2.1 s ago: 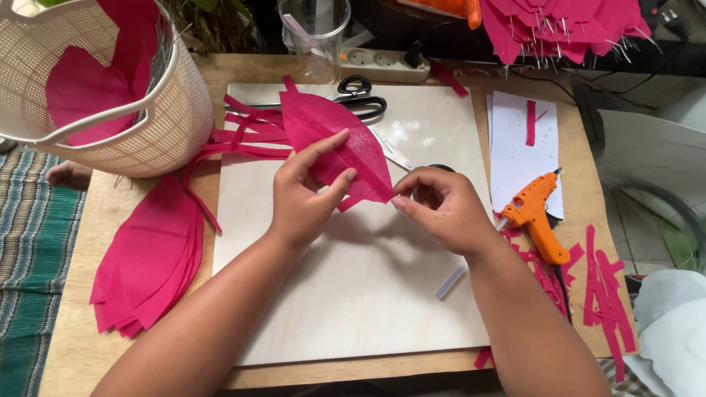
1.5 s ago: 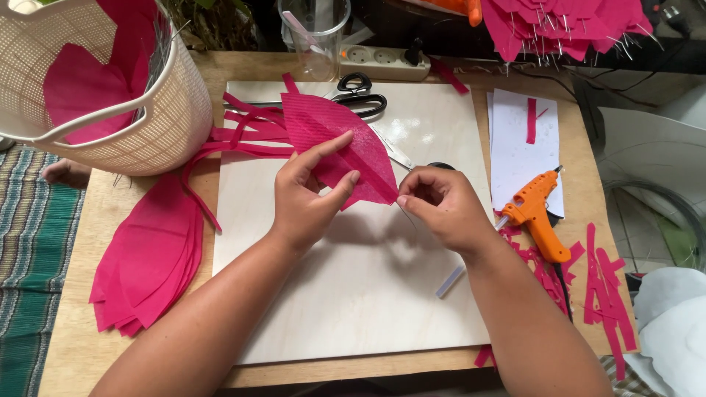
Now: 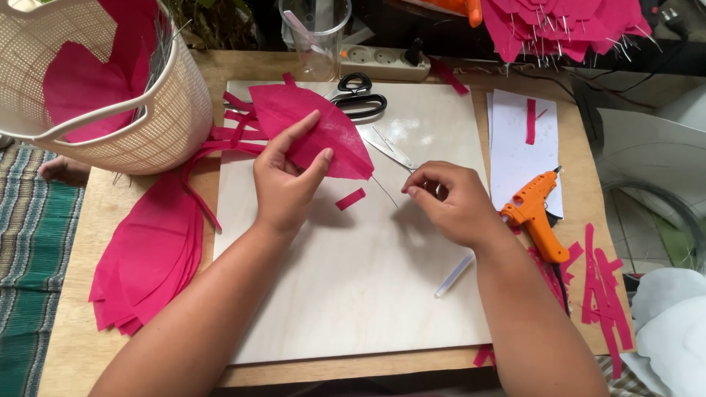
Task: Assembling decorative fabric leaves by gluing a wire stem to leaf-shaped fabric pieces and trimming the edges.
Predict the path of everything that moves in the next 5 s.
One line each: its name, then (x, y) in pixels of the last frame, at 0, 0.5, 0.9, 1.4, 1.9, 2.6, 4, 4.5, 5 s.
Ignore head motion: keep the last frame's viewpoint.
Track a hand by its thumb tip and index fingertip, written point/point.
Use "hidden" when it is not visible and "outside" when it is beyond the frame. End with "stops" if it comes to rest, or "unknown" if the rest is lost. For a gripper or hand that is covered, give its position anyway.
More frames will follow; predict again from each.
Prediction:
pink fabric leaf with wire stem: (312, 130) (313, 130) (312, 129) (329, 132) (479, 40) outside hidden hidden hidden
small black-handled scissors: (404, 164) (404, 164) (411, 170) (450, 161) stops
short pink fabric scrap: (351, 198) (351, 198) (351, 198) (351, 198) (351, 198) (351, 198) (356, 205) (448, 237) hidden
left hand: (330, 150)/(310, 110) (331, 151)/(315, 112) (330, 150)/(313, 111) (343, 163)/(329, 116) (376, 215)/(386, 165) (365, 219)/(378, 193) (355, 196)/(363, 167) (355, 187)/(355, 163) (372, 259)/(382, 249)
right hand: (413, 189)/(406, 192) (418, 198)/(390, 193) (426, 192)/(402, 166) (395, 207)/(389, 202) (501, 149)/(495, 153) (554, 14)/(553, 23) (393, 212)/(393, 184) (449, 230)/(448, 219) (567, 299)/(585, 263)

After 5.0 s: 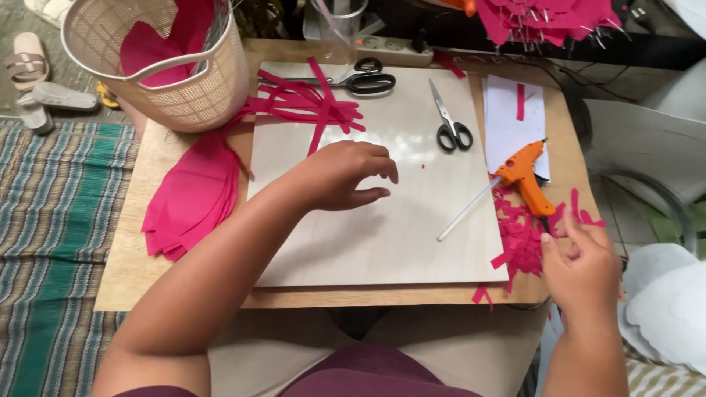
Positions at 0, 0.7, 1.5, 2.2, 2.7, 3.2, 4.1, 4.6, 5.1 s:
pink fabric leaf piece: hidden (197, 184) (338, 165) (372, 229) (378, 242) (383, 210) stops
left hand: (382, 193)/(391, 185) (202, 193)/(169, 173) (314, 188)/(334, 173) (357, 269)/(358, 238) (362, 224)/(365, 197) (298, 154)/(292, 123) (203, 39)/(203, 39) unknown
right hand: (549, 240)/(564, 208) (538, 229)/(552, 204) (524, 241)/(533, 217) (406, 265)/(406, 249) (418, 244)/(412, 229) (392, 248)/(392, 228) (397, 243)/(394, 218) (396, 242)/(395, 217) (431, 227)/(437, 204)

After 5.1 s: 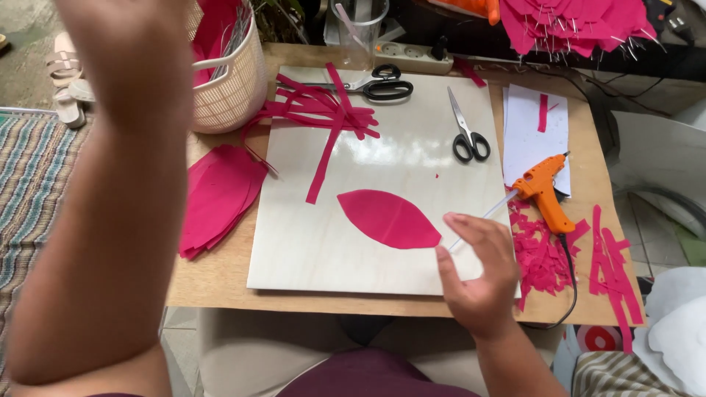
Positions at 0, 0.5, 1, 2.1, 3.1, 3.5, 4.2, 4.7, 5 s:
thin metal wire: hidden (417, 214) (415, 224) (421, 245) (422, 254) (419, 258) (423, 269) (417, 269) (406, 251)
left hand: outside (366, 178)/(353, 172) (362, 184)/(346, 184) (379, 216)/(364, 217) (394, 232)/(380, 228) (392, 230)/(378, 227) (404, 252)/(389, 254) (385, 236)/(374, 235) (331, 206)/(321, 207)
right hand: (441, 245)/(448, 221) (438, 249)/(441, 236) (452, 260)/(448, 249) (451, 265)/(448, 262) (445, 265)/(440, 263) (445, 267)/(438, 269) (430, 274)/(432, 272) (428, 277)/(432, 269) (452, 279)/(460, 268)

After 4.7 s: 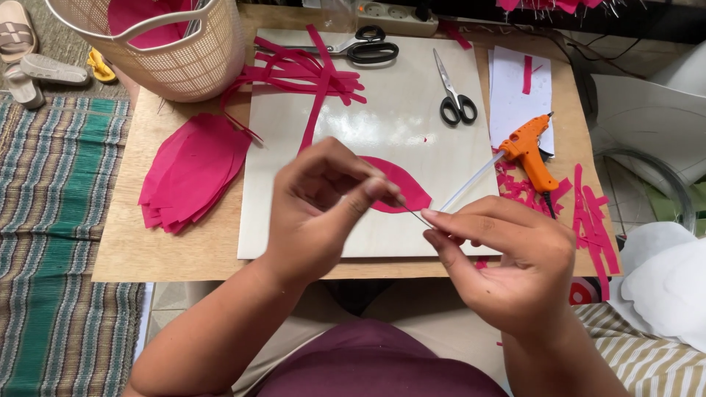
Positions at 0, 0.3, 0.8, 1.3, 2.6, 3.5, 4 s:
pink fabric leaf piece: (392, 184) (392, 184) (392, 184) (392, 184) (392, 184) (381, 178) (379, 178)
thin metal wire: (415, 215) (402, 200) (408, 197) (411, 211) (436, 203) (403, 173) (377, 179)
left hand: (382, 182)/(371, 182) (325, 153)/(314, 155) (304, 147)/(297, 154) (309, 162)/(294, 169) (370, 183)/(364, 187) (362, 206)/(365, 192) (363, 204)/(364, 190)
right hand: (425, 225)/(429, 216) (448, 228)/(456, 216) (475, 223)/(486, 224) (483, 237)/(494, 234) (447, 233)/(450, 203) (419, 207)/(417, 194) (396, 199)/(393, 194)

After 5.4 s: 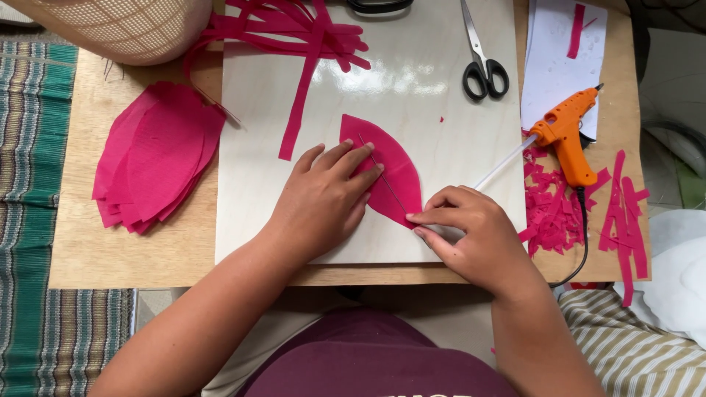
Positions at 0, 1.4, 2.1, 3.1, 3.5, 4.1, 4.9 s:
orange hot glue gun: (565, 130) (565, 130) (567, 125) (638, 112) (637, 117) (516, 131) (421, 138)
left hand: (363, 195)/(378, 172) (387, 204)/(376, 170) stops
right hand: (416, 227)/(413, 220) (555, 170)/(584, 147) (572, 155)/(607, 123) (623, 155)/(670, 115) (618, 168)/(617, 134) (513, 160)/(498, 145) (427, 146)/(433, 175)

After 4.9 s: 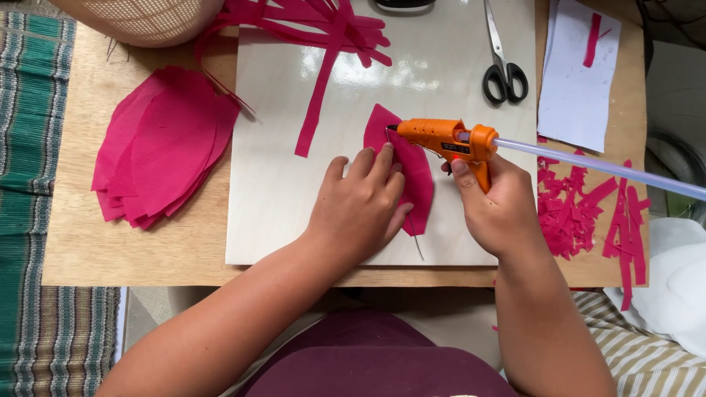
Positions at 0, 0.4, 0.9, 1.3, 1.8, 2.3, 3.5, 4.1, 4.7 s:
orange hot glue gun: (450, 143) (449, 144) (448, 144) (449, 144) (448, 144) (450, 144) (444, 149) (439, 158) (616, 123)
right hand: (454, 151)/(456, 180) (456, 165)/(459, 179) (457, 164)/(459, 174) (459, 163)/(462, 173) (455, 160)/(460, 177) (456, 160)/(461, 180) (445, 166)/(463, 189) (440, 176)/(460, 185) (616, 152)/(638, 131)

